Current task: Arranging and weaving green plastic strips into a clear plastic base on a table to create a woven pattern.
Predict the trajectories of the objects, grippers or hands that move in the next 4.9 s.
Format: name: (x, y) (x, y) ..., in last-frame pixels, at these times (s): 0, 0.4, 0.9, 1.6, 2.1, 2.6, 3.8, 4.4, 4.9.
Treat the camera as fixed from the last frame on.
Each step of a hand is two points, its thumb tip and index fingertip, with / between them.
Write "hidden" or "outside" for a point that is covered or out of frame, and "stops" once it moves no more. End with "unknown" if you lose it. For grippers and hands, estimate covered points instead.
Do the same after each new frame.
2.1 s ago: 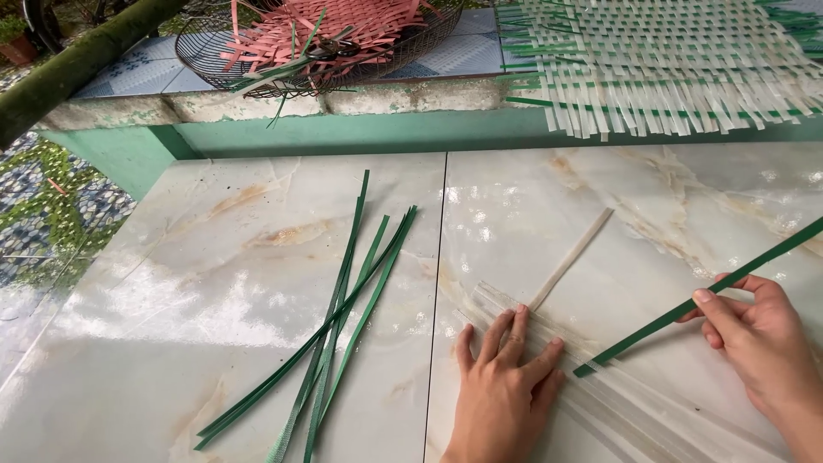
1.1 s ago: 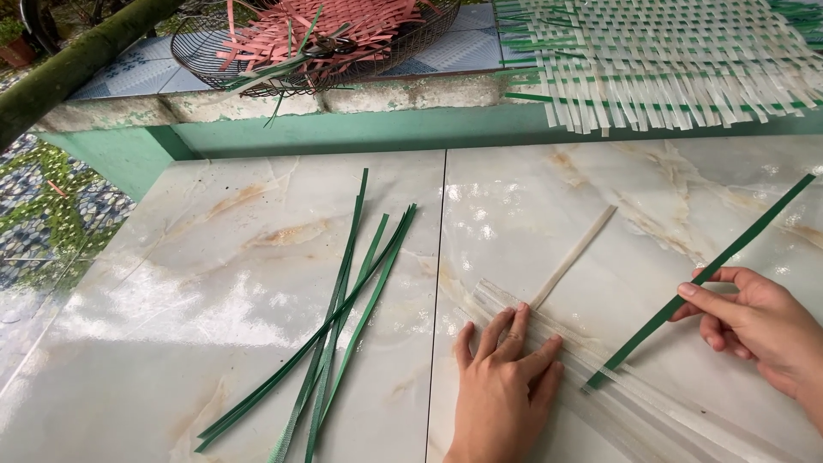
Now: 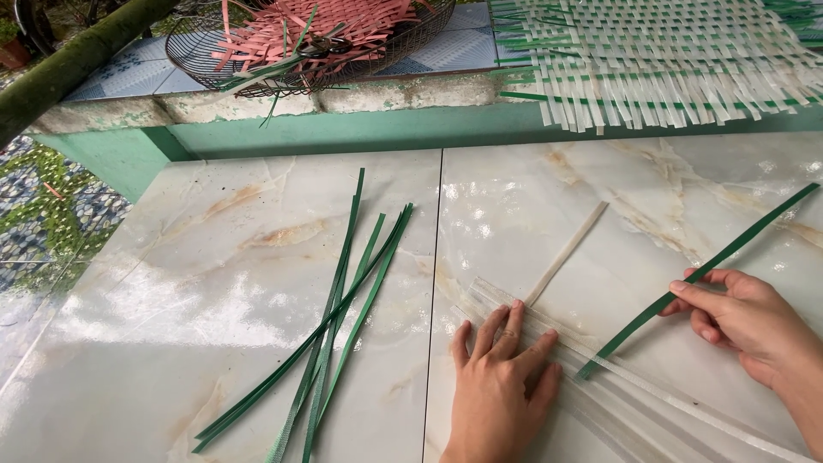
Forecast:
green plastic strip: (694, 277) (690, 277) (686, 279) (698, 268) (683, 301) (681, 311) (687, 318) (695, 321) (672, 321)
left hand: (553, 365)/(554, 341) (554, 364)/(555, 341) (546, 390)/(554, 335) (555, 370)/(553, 331) (561, 367)/(554, 330) (571, 374)/(555, 326) (554, 388)/(554, 328) (572, 385)/(555, 329) (574, 385)/(553, 327)
right hand: (674, 283)/(684, 289) (671, 286)/(683, 288) (669, 291)/(677, 290) (672, 284)/(689, 291) (672, 309)/(678, 311) (672, 316)/(674, 314) (675, 326)/(678, 326) (672, 333)/(681, 336) (759, 297)/(742, 286)

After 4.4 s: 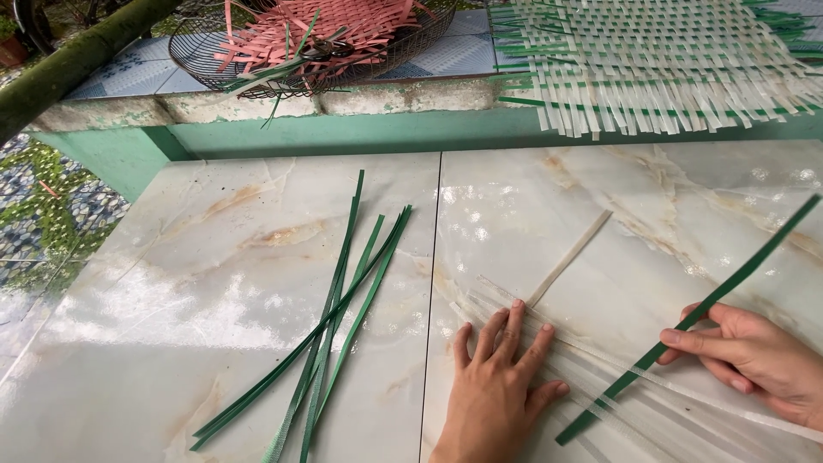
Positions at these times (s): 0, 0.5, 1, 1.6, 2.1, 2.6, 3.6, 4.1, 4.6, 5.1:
green plastic strip: (687, 323) (664, 322) (657, 310) (619, 302) (585, 299) (583, 301) (583, 298) (598, 306) (605, 305) (585, 296)
beige translucent plastic strip: (539, 293) (539, 293) (542, 293) (536, 285) (546, 300) (559, 297) (560, 295) (573, 300) (568, 294) (537, 281)
bunch of clear plastic strips: (599, 388) (599, 388) (604, 368) (606, 368) (599, 373) (596, 375) (598, 371) (610, 383) (607, 381) (600, 372)
left hand: (567, 383)/(550, 328) (568, 383)/(549, 327) (455, 342)/(469, 314) (501, 363)/(504, 340) (500, 368)/(515, 346) (508, 373)/(523, 352) (499, 365)/(485, 371) (509, 377)/(493, 387) (512, 379)/(494, 387) (499, 373)/(491, 386)
right hand: (665, 334)/(674, 337) (748, 299)/(733, 289) (581, 396)/(618, 336) (575, 405)/(619, 340) (566, 418)/(591, 337) (528, 412)/(573, 321) (528, 401)/(572, 316) (558, 427)/(595, 329) (545, 403)/(590, 316) (553, 392)/(572, 325)

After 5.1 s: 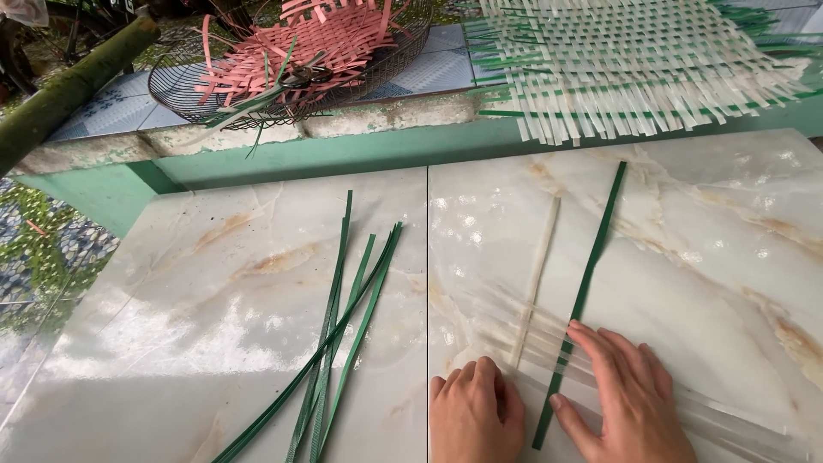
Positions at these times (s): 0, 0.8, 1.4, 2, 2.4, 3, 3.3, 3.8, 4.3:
green plastic strip: (580, 301) (569, 300) (561, 297) (555, 294) stops
left hand: (502, 385)/(494, 399) (489, 380)/(501, 360) (552, 366)/(540, 320) (544, 364)/(541, 322) (542, 365)/(541, 323) (544, 365)/(543, 325) (543, 364)/(540, 321) stops
right hand: (556, 401)/(569, 332) (542, 402)/(553, 329) (564, 387)/(573, 328) (558, 388)/(579, 325) (553, 399)/(578, 330) (568, 392)/(587, 340) (574, 384)/(597, 342) stops

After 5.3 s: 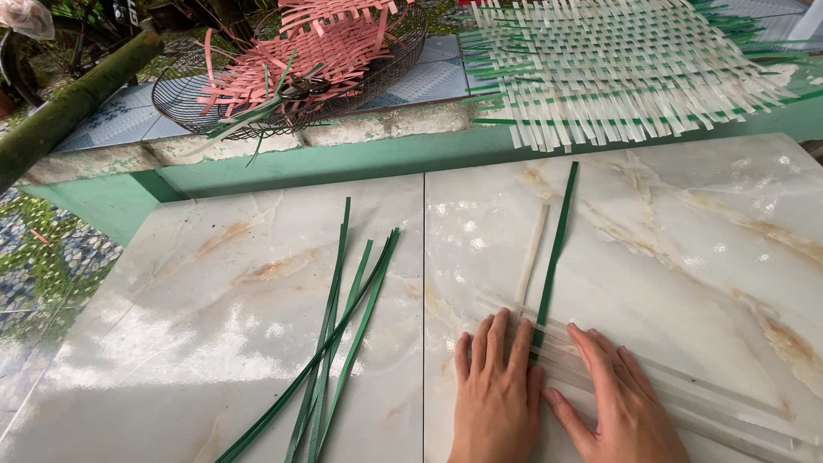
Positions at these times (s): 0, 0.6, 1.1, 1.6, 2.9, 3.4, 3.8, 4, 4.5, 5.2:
right hand: (553, 396)/(573, 329) (549, 398)/(568, 331) (551, 395)/(568, 333) (553, 394)/(572, 329) (552, 398)/(569, 335) (551, 398)/(564, 335) (554, 396)/(561, 343) (555, 396)/(561, 344) (555, 392)/(564, 343) (563, 386)/(577, 338)

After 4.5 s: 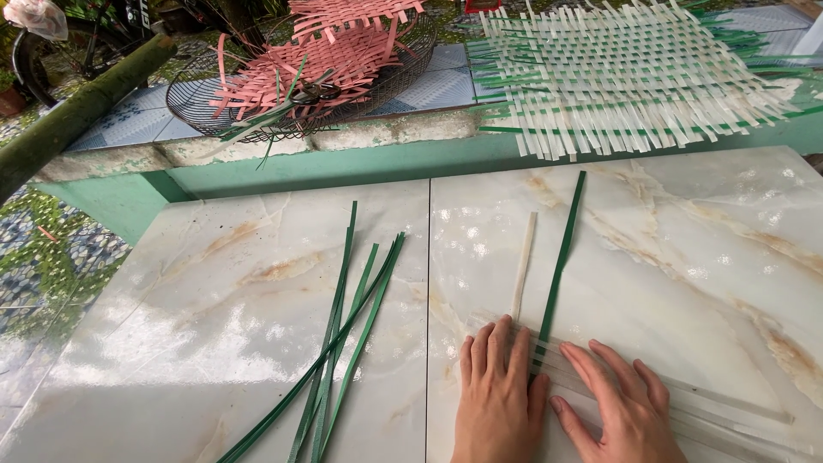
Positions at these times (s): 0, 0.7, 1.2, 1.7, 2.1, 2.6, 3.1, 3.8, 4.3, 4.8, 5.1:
green plastic strip: (550, 306) (548, 304) (530, 294) (530, 291) (531, 290) (531, 302) stops
beige translucent plastic strip: (517, 305) (510, 303) (492, 296) (493, 296) (493, 297) (495, 316) (491, 318) (492, 313) (489, 317) (486, 312) (484, 312)
bunch of clear plastic strips: (604, 391) (606, 383) (600, 362) (604, 362) (608, 363) (601, 367) (597, 369) (602, 376) (602, 381) (593, 376) (594, 373)
left hand: (542, 376)/(529, 333) (540, 372)/(518, 330) (528, 365)/(504, 327) (526, 366)/(507, 332) (534, 365)/(508, 330) (443, 360)/(449, 326) (469, 378)/(473, 360) (483, 385)/(492, 355) (484, 392)/(493, 349) (487, 389)/(477, 356) (490, 389)/(462, 350)
right hand: (557, 399)/(567, 351) (565, 393)/(580, 346) (566, 394)/(584, 344) (564, 394)/(581, 343) (559, 393)/(578, 341) (550, 399)/(570, 344) (557, 399)/(568, 349) (550, 396)/(567, 354) (562, 402)/(563, 353) (550, 399)/(561, 349) (549, 393)/(558, 338)

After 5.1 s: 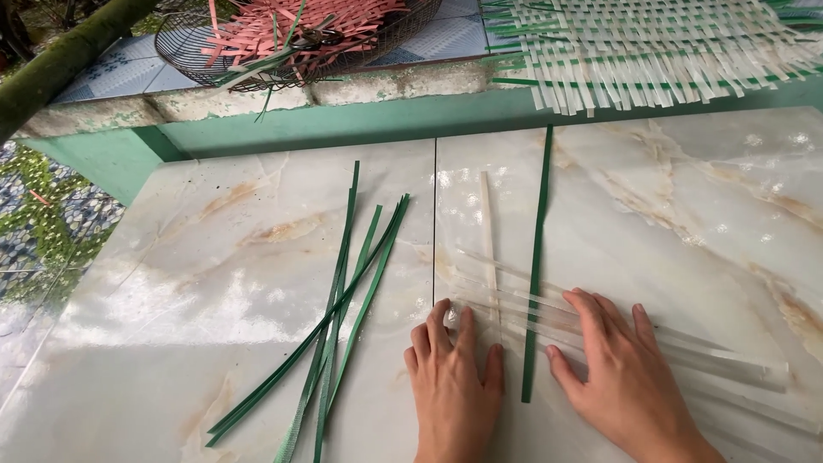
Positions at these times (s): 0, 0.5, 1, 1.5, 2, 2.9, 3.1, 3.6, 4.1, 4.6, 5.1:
beige translucent plastic strip: (491, 273) (497, 279) (500, 282) (498, 281) (499, 275) (515, 280) (515, 280) (511, 281) (505, 288) stops
bunch of clear plastic strips: (602, 333) (606, 332) (617, 338) (617, 336) (619, 336) (626, 345) (625, 342) (625, 335) (619, 333) (614, 332) (615, 328)
left hand: (495, 348)/(467, 311) (501, 348)/(443, 287) (508, 350)/(491, 315) (525, 357)/(481, 314) (500, 347)/(493, 318) (509, 355)/(509, 324) (499, 352)/(510, 325) (501, 351)/(508, 328) (503, 347)/(504, 337) (432, 321)/(439, 299) (463, 329)/(467, 302)
right hand: (555, 352)/(567, 298) (555, 347)/(575, 296) (567, 359)/(586, 307) (574, 354)/(593, 305) (565, 360)/(588, 305) (539, 388)/(538, 351) (529, 397)/(529, 360) (533, 391)/(533, 349) (529, 398)/(528, 359) (544, 380)/(561, 321) (543, 381)/(554, 327)

